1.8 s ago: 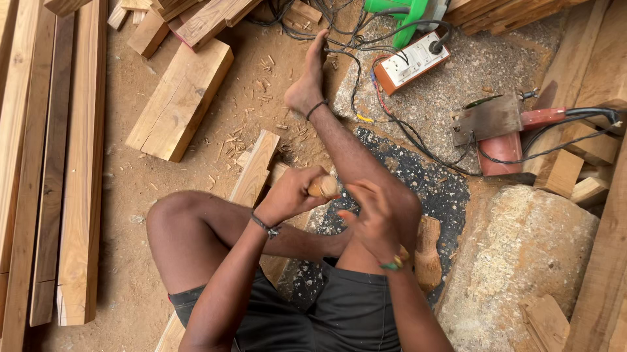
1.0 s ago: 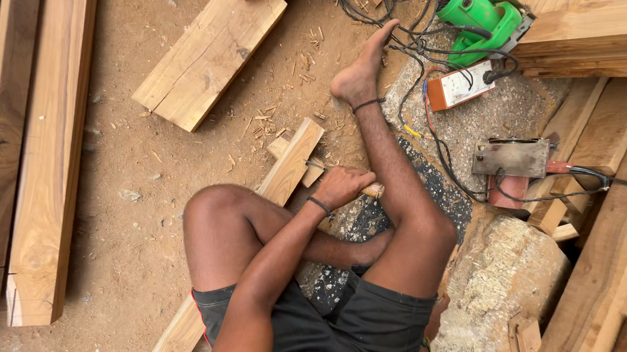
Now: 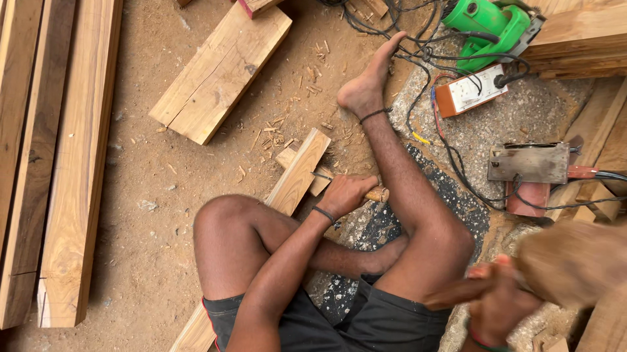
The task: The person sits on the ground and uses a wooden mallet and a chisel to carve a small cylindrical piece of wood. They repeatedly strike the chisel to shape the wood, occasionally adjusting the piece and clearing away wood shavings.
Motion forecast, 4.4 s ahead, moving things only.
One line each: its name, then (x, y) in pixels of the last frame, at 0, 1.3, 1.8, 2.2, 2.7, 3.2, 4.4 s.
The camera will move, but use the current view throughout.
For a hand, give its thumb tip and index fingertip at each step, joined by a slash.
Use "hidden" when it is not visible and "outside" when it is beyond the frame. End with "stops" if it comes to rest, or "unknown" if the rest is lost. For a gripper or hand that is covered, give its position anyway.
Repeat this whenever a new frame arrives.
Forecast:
wooden-handled chisel: (355, 188) (343, 150) (342, 159) (345, 166) (345, 165) (336, 146) (351, 163)
wooden mallet: (549, 269) (447, 218) (523, 254) (462, 251) (497, 249) (506, 249) (540, 247)
left hand: (364, 190)/(370, 184) (356, 174)/(351, 162) (358, 175)/(359, 159) (357, 181)/(362, 160) (358, 182)/(358, 166) (346, 167)/(350, 154) (363, 179)/(368, 159)
right hand: (358, 100)/(409, 62) (406, 257)/(410, 263) (438, 271)/(445, 268) (428, 270)/(447, 264) (437, 272)/(450, 273) (446, 271)/(460, 271) (438, 257)/(447, 259)

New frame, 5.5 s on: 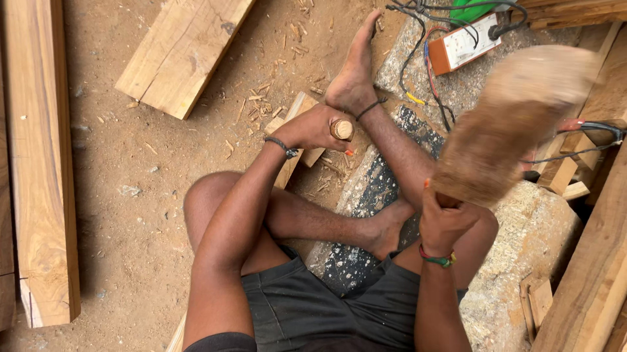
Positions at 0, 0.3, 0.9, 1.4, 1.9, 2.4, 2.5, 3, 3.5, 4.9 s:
wooden-handled chisel: (336, 129) (340, 127) hidden hidden hidden hidden (299, 141) (262, 176) (345, 252) (378, 218)
wooden mallet: (487, 152) (467, 157) (367, 145) (358, 150) (353, 157) (349, 159) (366, 164) (343, 185) (330, 170) (330, 170)
long narrow pale wooden plank: (285, 176) (285, 176) (285, 176) (285, 176) (285, 176) (285, 176) (285, 176) (285, 176) (285, 176) (246, 177)
left hand: (347, 153)/(352, 131) (352, 146)/(357, 116) (336, 148)/(337, 125) (326, 148)/(326, 134) (310, 149)/(309, 141) (304, 152)/(304, 140) (317, 143)/(311, 133) (289, 167)/(264, 157) (365, 277)/(351, 236) (179, 316)/(171, 317)
right hand: (429, 181)/(439, 184) (413, 180)/(425, 176) (390, 183)/(405, 168) (384, 190)/(398, 177) (381, 189)/(394, 173) (374, 200)/(388, 187) (375, 207)/(391, 204) (351, 222)/(360, 200) (348, 260)/(354, 235) (369, 228)/(367, 212)

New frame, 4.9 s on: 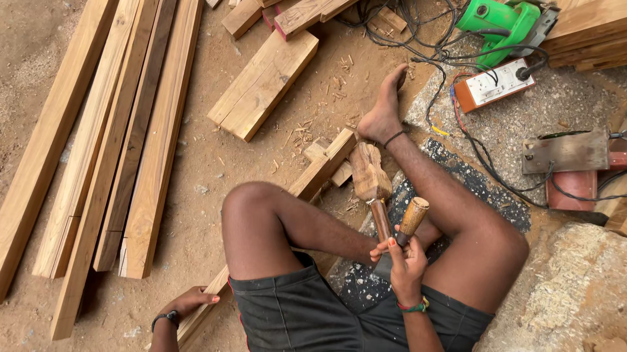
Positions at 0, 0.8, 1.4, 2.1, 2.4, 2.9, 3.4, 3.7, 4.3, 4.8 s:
wooden-handled chisel: (404, 233) (411, 226) (370, 184) (317, 138) (320, 145) (335, 141) (330, 139) (327, 138) (329, 136) (327, 123)
wooden mallet: (372, 184) (372, 184) (372, 184) (372, 184) (372, 184) (360, 180) (361, 183) (364, 181) (531, 159) (369, 145)
left hand: (222, 293)/(218, 297) (215, 306)/(191, 295) (224, 223)/(203, 195) (337, 142)/(328, 138) (341, 148)/(332, 144) (355, 144)/(346, 140) (349, 144)/(339, 139) (345, 147)/(334, 142) (349, 143)/(339, 138) (351, 147)/(343, 141)
right hand: (392, 240)/(395, 226) (397, 227)/(403, 216) (352, 190)/(352, 186) (369, 209)/(382, 200) (367, 210)/(381, 204) (351, 219)/(365, 214) (354, 221)/(366, 215) (361, 220)/(368, 212) (471, 183)/(492, 163) (401, 190)/(414, 170)

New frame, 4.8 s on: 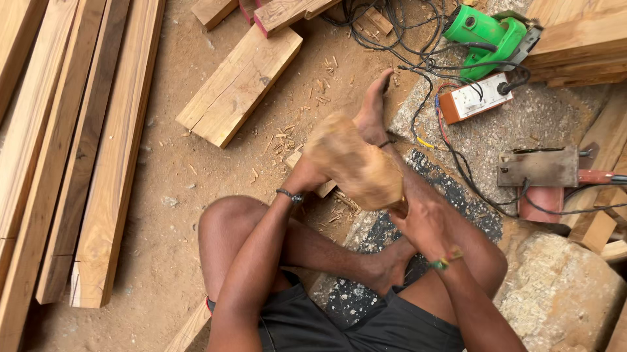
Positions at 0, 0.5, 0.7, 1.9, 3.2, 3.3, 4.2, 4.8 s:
wooden-handled chisel: (320, 147) (318, 134) (309, 111) (283, 177) (293, 185) (292, 189) (296, 193) (303, 184)
wooden mallet: (364, 173) (504, 238) (517, 301) (492, 287) (507, 284) (510, 284) (521, 279) (514, 304)
left hand: (344, 172)/(336, 166) (335, 134)/(325, 135) (333, 106)/(316, 103) (304, 168)/(284, 167) (316, 193)/(306, 189) (316, 194)/(307, 191) (318, 196)/(308, 193) (324, 188)/(312, 186)
right hand: (394, 214)/(406, 195) (446, 290)/(454, 297) (449, 332)/(458, 333) (445, 312)/(448, 313) (446, 310)/(451, 313) (446, 311)/(452, 313) (443, 312)/(449, 311) (447, 270)/(458, 268)

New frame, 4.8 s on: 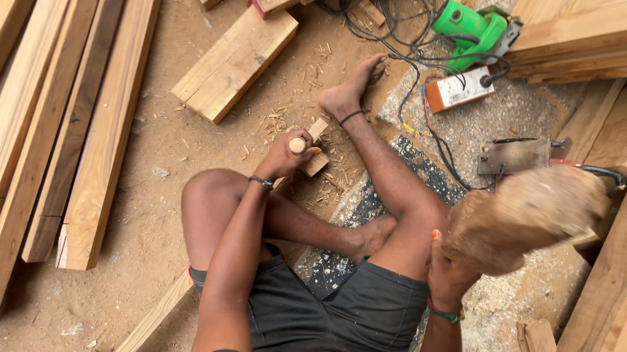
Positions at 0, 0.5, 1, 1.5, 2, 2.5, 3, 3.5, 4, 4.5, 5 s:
wooden-handled chisel: (298, 146) (300, 141) (306, 139) (299, 142) (298, 150) (310, 125) (322, 100) (335, 73) (285, 97) (299, 93) (315, 105)
wooden mallet: (505, 227) (564, 252) (378, 142) (487, 128) (382, 131) (342, 142) (343, 156) (419, 216) (465, 228) (448, 224) (454, 227)
left hand: (318, 151)/(306, 149) (321, 147)/(311, 144) (322, 148)/(311, 141) (320, 150)/(308, 147) (319, 152)/(309, 149) (314, 151)/(307, 147) (310, 151)/(306, 145) (355, 67)/(343, 65) (299, 95)/(286, 84) (321, 98)/(299, 81) (336, 115)/(322, 99)
right hand: (434, 233)/(446, 231) (470, 217)/(492, 208) (387, 154)/(400, 148) (383, 160)/(396, 157) (386, 170)/(403, 161) (374, 179)/(390, 171) (381, 174)/(392, 169) (408, 243)/(426, 235) (431, 258)/(433, 261) (421, 256)/(430, 264) (424, 256)/(430, 264)

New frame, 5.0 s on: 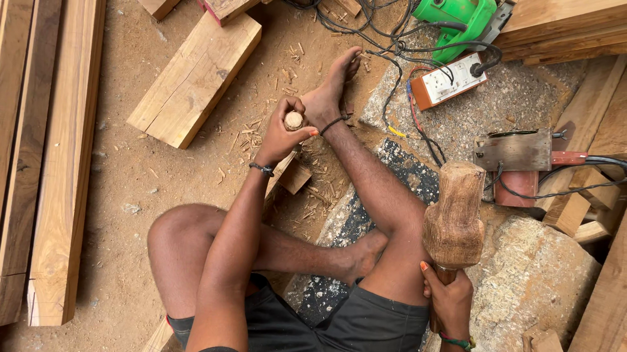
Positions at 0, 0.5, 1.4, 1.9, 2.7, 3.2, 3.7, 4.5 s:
wooden-handled chisel: (294, 121) (303, 135) (302, 134) (305, 137) (297, 135) (297, 136) (298, 137) (308, 131)
wooden mallet: (454, 233) (460, 233) (465, 231) (465, 230) (478, 237) (485, 236) (483, 234) (466, 229)
left hand: (317, 130)/(301, 114) (320, 150)/(315, 144) (325, 140)/(314, 137) (329, 142)/(317, 141) (323, 142)/(309, 140) (322, 141)/(311, 140) (323, 142)/(311, 139) (329, 138)/(319, 135)
right hand: (424, 266)/(431, 273) (429, 267)/(434, 274) (434, 265)/(439, 273) (435, 264)/(441, 270) (442, 274)/(447, 277) (447, 273)/(451, 275) (446, 269)/(449, 274) (429, 262)/(445, 260)

